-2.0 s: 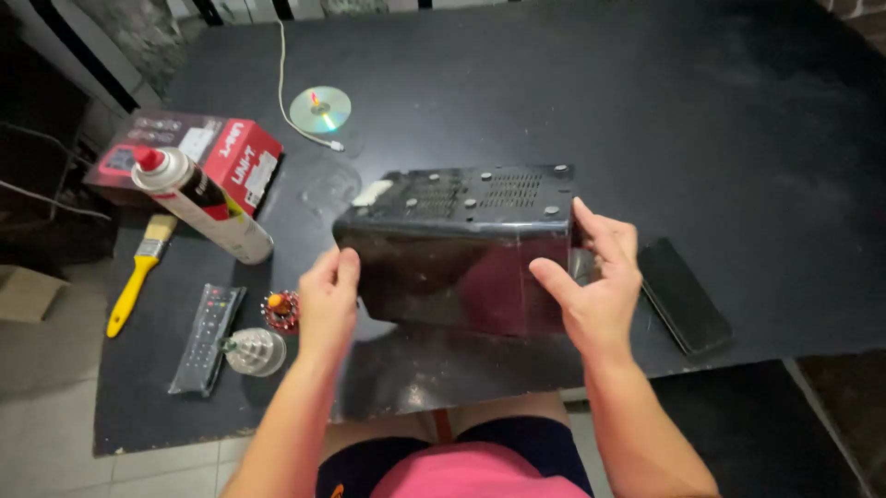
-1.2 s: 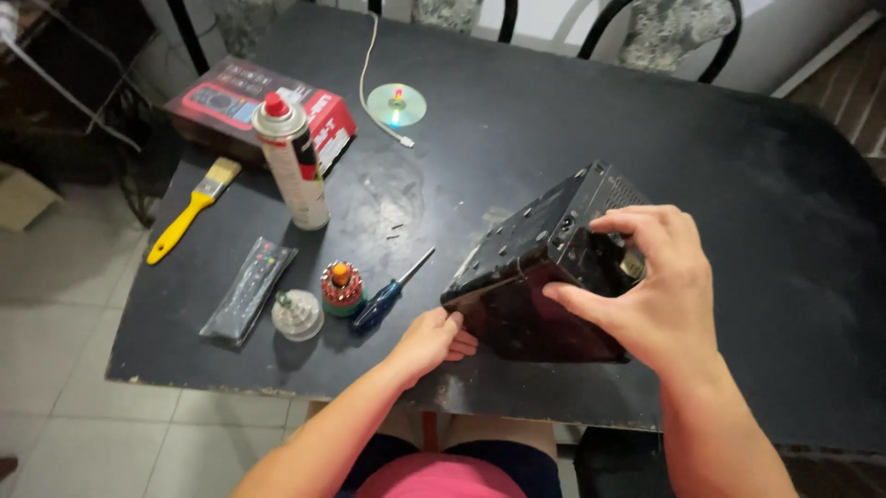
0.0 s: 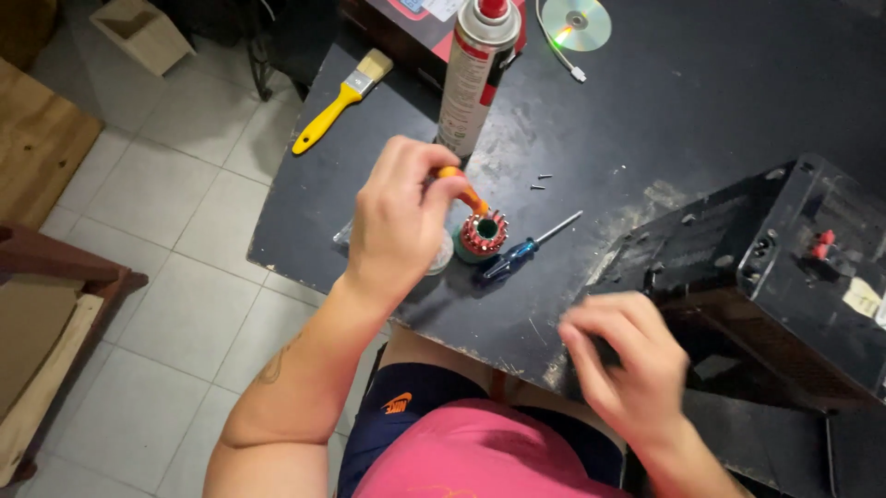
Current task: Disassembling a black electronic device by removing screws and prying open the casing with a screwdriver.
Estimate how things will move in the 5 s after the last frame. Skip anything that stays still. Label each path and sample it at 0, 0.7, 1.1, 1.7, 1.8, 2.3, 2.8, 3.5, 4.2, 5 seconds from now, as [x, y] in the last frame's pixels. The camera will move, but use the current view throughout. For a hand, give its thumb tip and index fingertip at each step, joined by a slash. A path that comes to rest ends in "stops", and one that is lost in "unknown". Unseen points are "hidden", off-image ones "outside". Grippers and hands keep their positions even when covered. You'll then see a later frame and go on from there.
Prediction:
black electronic device: [755, 284] [755, 284] [755, 284] [755, 284] [755, 284] [755, 284] [755, 284] [755, 284] [755, 284] [736, 289]
orange screwdriver: [464, 191] [401, 242] [398, 254] [420, 265] [428, 269] [443, 266] [482, 269] [482, 302] [588, 345] [635, 342]
small metal screwdriver bit: hidden hidden hidden hidden hidden [541, 223] [554, 270] [560, 315] [672, 325] [689, 327]
left hand: [451, 175]/[451, 179] [354, 233]/[361, 226] [349, 245]/[361, 236] [378, 255]/[389, 247] [388, 261]/[405, 254] [390, 262]/[412, 253] [435, 261]/[452, 252] [490, 314]/[477, 288] [606, 358]/[602, 350] [623, 364]/[652, 349]
right hand: [567, 323]/[568, 328] [504, 232]/[504, 230] [505, 230]/[505, 234] [525, 231]/[520, 230] [526, 228]/[523, 229] [568, 217]/[558, 217] [573, 266]/[573, 267] [570, 313]/[567, 317] outside [836, 222]/[834, 168]

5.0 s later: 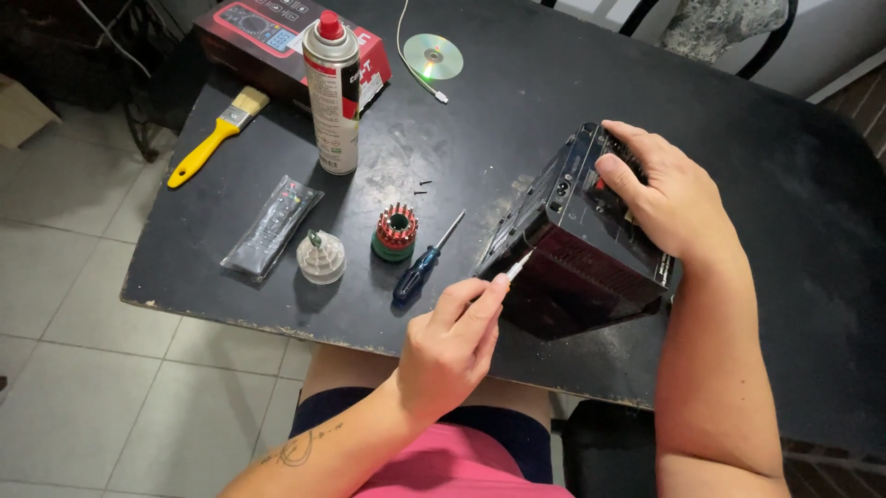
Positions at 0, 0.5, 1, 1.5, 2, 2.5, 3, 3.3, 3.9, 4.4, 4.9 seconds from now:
orange screwdriver: [498, 286] [503, 280] [503, 281] [493, 293] [507, 279] [507, 279] [500, 283] [498, 284] [520, 198] [480, 192] hidden
small metal screwdriver bit: [527, 257] [526, 256] [523, 259] [524, 254] [548, 237] [543, 240] [535, 247] [529, 247] [551, 193] [528, 132] hidden
left hand: [489, 304]/[502, 281] [493, 305]/[510, 278] [495, 305]/[508, 273] [486, 304]/[512, 271] [502, 291]/[534, 251] [501, 294]/[532, 254] [498, 299]/[524, 260] [495, 303]/[519, 261] [468, 222]/[508, 200] [497, 239]/[524, 163] [515, 140]/[530, 149]
right hand: [606, 158]/[605, 127] [602, 157]/[605, 129] [601, 158]/[605, 128] [603, 157]/[607, 129] [603, 161]/[607, 132] [601, 161]/[607, 132] [600, 161]/[606, 133] [598, 158]/[605, 130] [598, 164]/[584, 138] [593, 169]/[568, 146] [616, 156]/[605, 132]

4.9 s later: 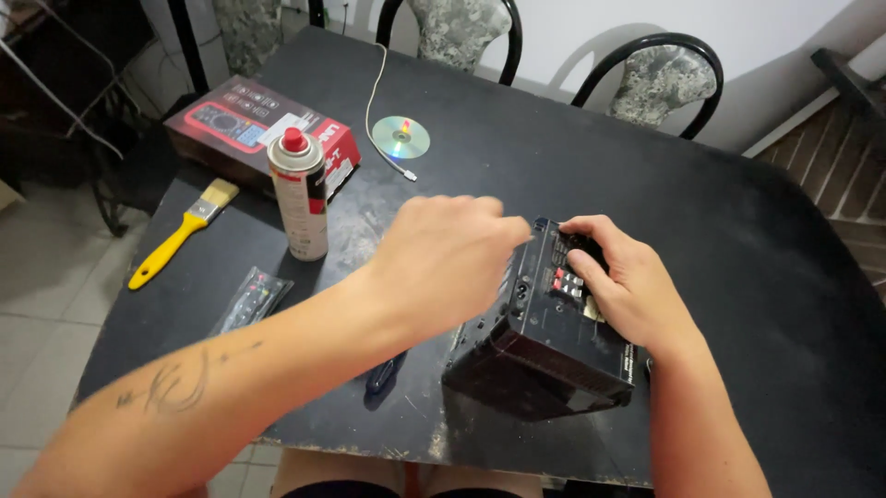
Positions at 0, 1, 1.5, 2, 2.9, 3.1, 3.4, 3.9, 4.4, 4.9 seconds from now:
black electronic device: [544, 325] [565, 340] [569, 346] [563, 338] [563, 343] [560, 345] [562, 344] [567, 321] [558, 305] [549, 290]
orange screwdriver: hidden hidden hidden hidden hidden [497, 374] [441, 353] [495, 291] [509, 223] [516, 212]
small metal screwdriver bit: hidden hidden hidden hidden hidden [531, 357] [470, 315] [524, 253] [530, 196] [531, 195]
left hand: [477, 249]/[492, 257] [557, 246]/[545, 268] [546, 274]/[528, 287] [530, 304]/[519, 327] [452, 425]/[471, 444] [479, 394]/[508, 354] [460, 361]/[454, 335] [514, 297]/[506, 273] [523, 233]/[513, 219] [524, 220]/[514, 213]
right hand: [574, 255]/[563, 231] [573, 257]/[573, 249] [578, 257]/[575, 251] [577, 259]/[572, 247] [577, 263]/[568, 256] [585, 259]/[572, 255] [650, 453]/[644, 289] [657, 325]/[631, 254] [635, 233]/[592, 227] [611, 225]/[585, 231]

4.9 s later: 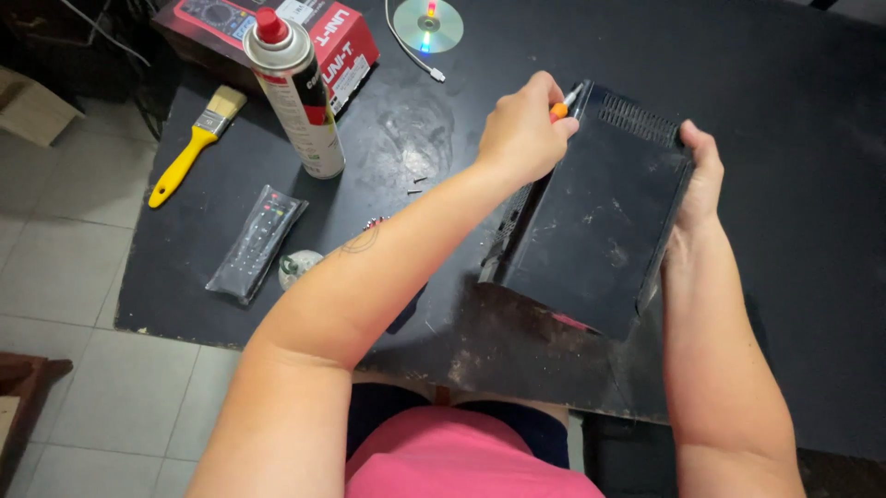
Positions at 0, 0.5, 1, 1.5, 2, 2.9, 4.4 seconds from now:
black electronic device: [592, 210] [586, 211] [585, 218] [582, 222] [575, 232] [575, 224] [576, 222]
left hand: [568, 121]/[557, 112] [565, 124]/[552, 110] [545, 124]/[551, 117] [559, 88]/[555, 102] [590, 76]/[592, 81] [576, 92]/[554, 123] [548, 164]/[539, 181]
right hand: [685, 126]/[648, 135] [660, 129]/[636, 144] [597, 152]/[608, 108] [593, 155]/[598, 119] [584, 149]/[595, 112] [591, 147]/[599, 117] [594, 150]/[601, 118]

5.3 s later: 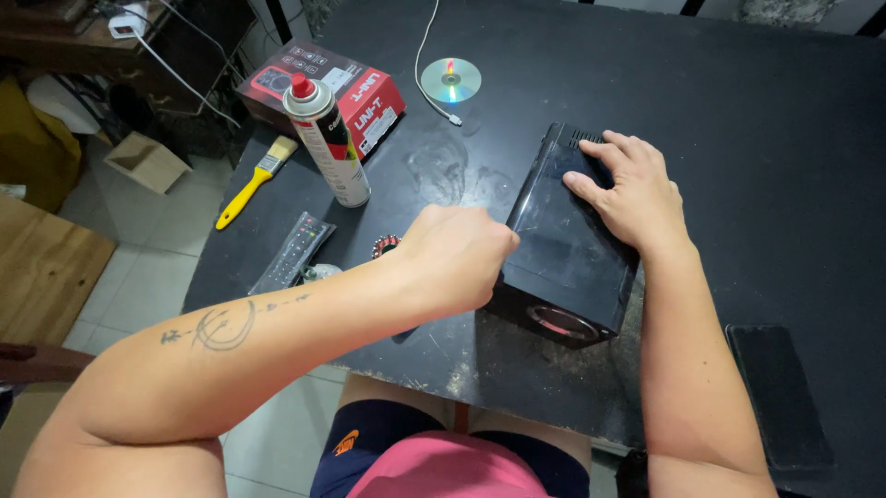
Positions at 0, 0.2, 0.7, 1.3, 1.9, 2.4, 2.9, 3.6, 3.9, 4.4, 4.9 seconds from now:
black electronic device: [568, 238] [568, 239] [568, 238] [562, 231] [547, 224] [536, 233] [536, 232] [544, 234] [542, 236] [544, 238] [549, 239]
orange screwdriver: hidden hidden hidden [446, 242] [467, 297] [454, 308] [478, 307] [492, 308] [493, 314] [495, 317] [476, 312]
small metal screwdriver bit: hidden hidden hidden [477, 225] [487, 273] [482, 294] [493, 304] [503, 308] [506, 313] [507, 317] [492, 311]
left hand: [478, 266]/[472, 269] [475, 278]/[471, 277] [471, 276]/[476, 274] [454, 250]/[458, 242] [469, 306]/[478, 301] [462, 314]/[469, 301] [467, 316]/[480, 301] [452, 333]/[467, 321] [468, 322]/[478, 327] [474, 325]/[479, 329] [463, 311]/[479, 316]
right hand: [569, 174]/[581, 146] [567, 174]/[580, 147] [570, 174]/[583, 147] [567, 233]/[579, 189] [594, 312]/[611, 280] [622, 306]/[634, 276] [591, 258]/[596, 214] [580, 244]/[598, 192] [576, 246]/[595, 193] stops

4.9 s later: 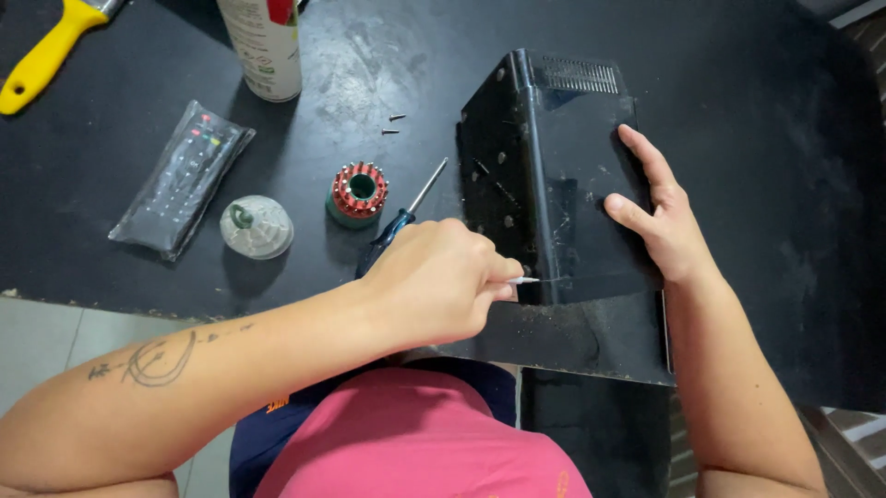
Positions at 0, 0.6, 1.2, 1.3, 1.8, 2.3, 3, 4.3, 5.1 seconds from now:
orange screwdriver: [515, 281] [502, 283] [488, 283] [492, 280] [469, 287] [435, 271] [462, 321] [448, 348] [440, 365]
small metal screwdriver bit: [533, 279] [513, 280] [511, 279] [513, 277] [502, 278] [453, 306] hidden [483, 337] [487, 351]
left hand: [505, 282]/[512, 282] [479, 297]/[483, 291] [485, 287]/[464, 300] [487, 289]/[504, 274] [474, 301]/[486, 283] [448, 286]/[447, 263] [479, 340]/[469, 329] [463, 357]/[464, 346] [464, 371]/[470, 368]
right hand: [600, 201]/[623, 130] [611, 200]/[624, 133] [610, 198]/[624, 134] [606, 198]/[628, 127] [665, 269]/[636, 241] [607, 300]/[636, 274] [472, 350]/[483, 334] [494, 333]/[482, 328] [484, 350]/[482, 355]

